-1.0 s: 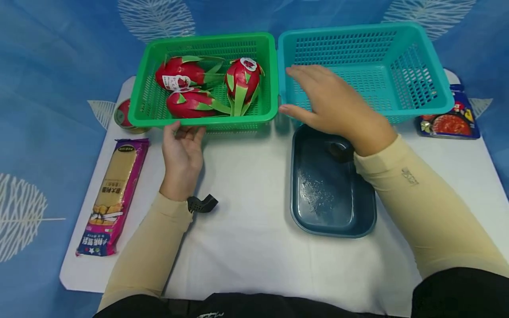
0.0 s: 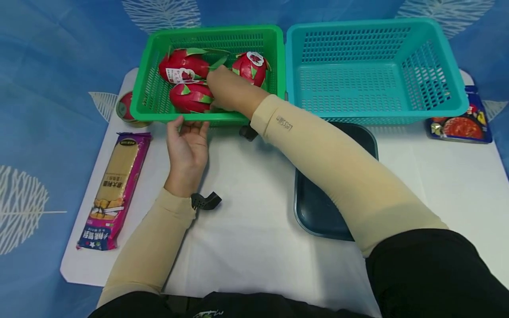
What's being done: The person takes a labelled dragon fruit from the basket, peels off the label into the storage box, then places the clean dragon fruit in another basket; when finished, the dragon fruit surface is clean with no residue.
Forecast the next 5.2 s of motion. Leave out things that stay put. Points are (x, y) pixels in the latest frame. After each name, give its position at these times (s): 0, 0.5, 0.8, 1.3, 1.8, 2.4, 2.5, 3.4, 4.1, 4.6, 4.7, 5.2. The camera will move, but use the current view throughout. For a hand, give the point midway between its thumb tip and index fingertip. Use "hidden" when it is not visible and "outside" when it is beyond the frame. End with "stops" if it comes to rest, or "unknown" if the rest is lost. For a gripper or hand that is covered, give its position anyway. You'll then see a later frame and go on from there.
pink-red dragon fruit: (192, 97) (192, 97) (190, 98) (190, 97) (187, 91) (186, 71) (192, 75) (238, 158) (231, 171) (234, 170) stops
white and red fruit label: (188, 82) (189, 83) (184, 85) hidden hidden (170, 43) (175, 50) (223, 144) (213, 164) (222, 160) stops
left hand: (184, 113) (184, 114) (184, 113) (184, 114) (183, 114) (185, 114) (185, 114) (182, 114) (183, 114) (185, 114) (189, 116) (224, 161)
right hand: (212, 98) (214, 95) (211, 91) (207, 99) (203, 90) (214, 66) (221, 72) (264, 151) (253, 165) (259, 166) stops

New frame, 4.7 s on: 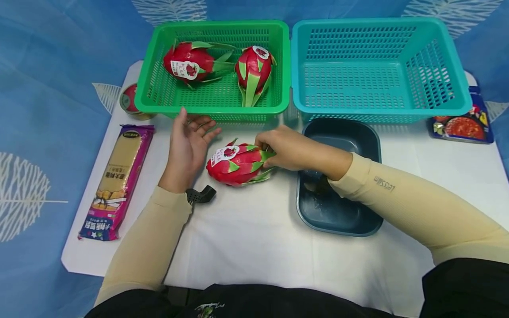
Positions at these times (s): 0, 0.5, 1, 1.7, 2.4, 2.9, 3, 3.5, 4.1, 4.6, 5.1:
white and red fruit label: (225, 155) (226, 154) (227, 154) (225, 155) (253, 155) (324, 171) (323, 171) (324, 165) stops
left hand: (194, 111) (227, 156) (235, 162) stops
right hand: (262, 162) (264, 162) (256, 144) (231, 149) (265, 148) (335, 164) (333, 166) (332, 153) (382, 125) (437, 111) (441, 114)

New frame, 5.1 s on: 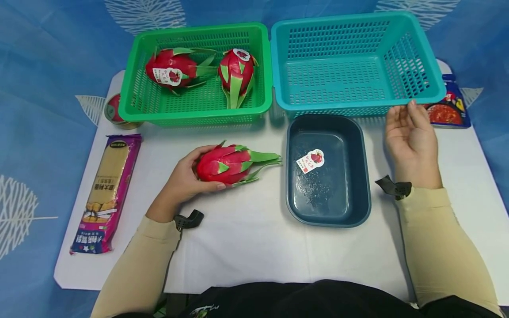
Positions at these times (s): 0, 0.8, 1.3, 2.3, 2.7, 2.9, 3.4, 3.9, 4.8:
pink-red dragon fruit: (225, 164) (212, 161) (242, 101) (336, 83) (328, 90) (324, 89) stops
left hand: (221, 165) (209, 159) (239, 97) (335, 81) (317, 86) (315, 83) (293, 75) (185, 84) (166, 112)

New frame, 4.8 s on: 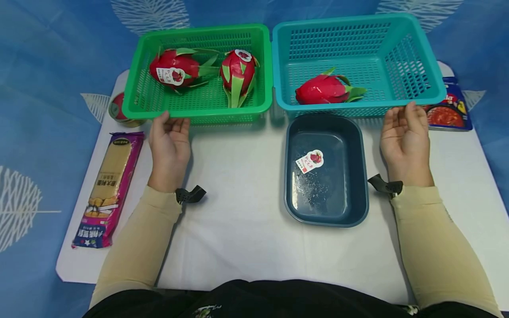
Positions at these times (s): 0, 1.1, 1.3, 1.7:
right hand: (416, 103) (303, 77) (236, 79) (196, 79)

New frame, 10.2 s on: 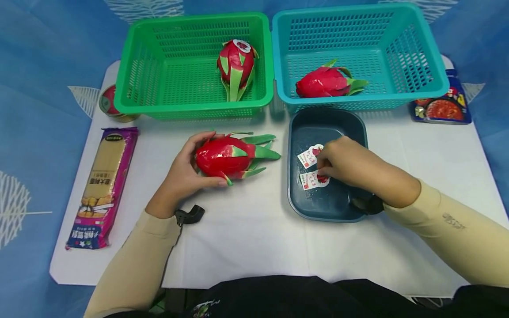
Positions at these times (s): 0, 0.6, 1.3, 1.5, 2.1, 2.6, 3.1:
deep red dragon fruit: (225, 157) (225, 157) (221, 158) (220, 157) (285, 36) (316, 35) (318, 48)
left hand: (222, 157) (222, 156) (216, 157) (213, 154) (279, 27) (322, 25) (317, 39)
right hand: (321, 175) (355, 129) (425, 96) stops

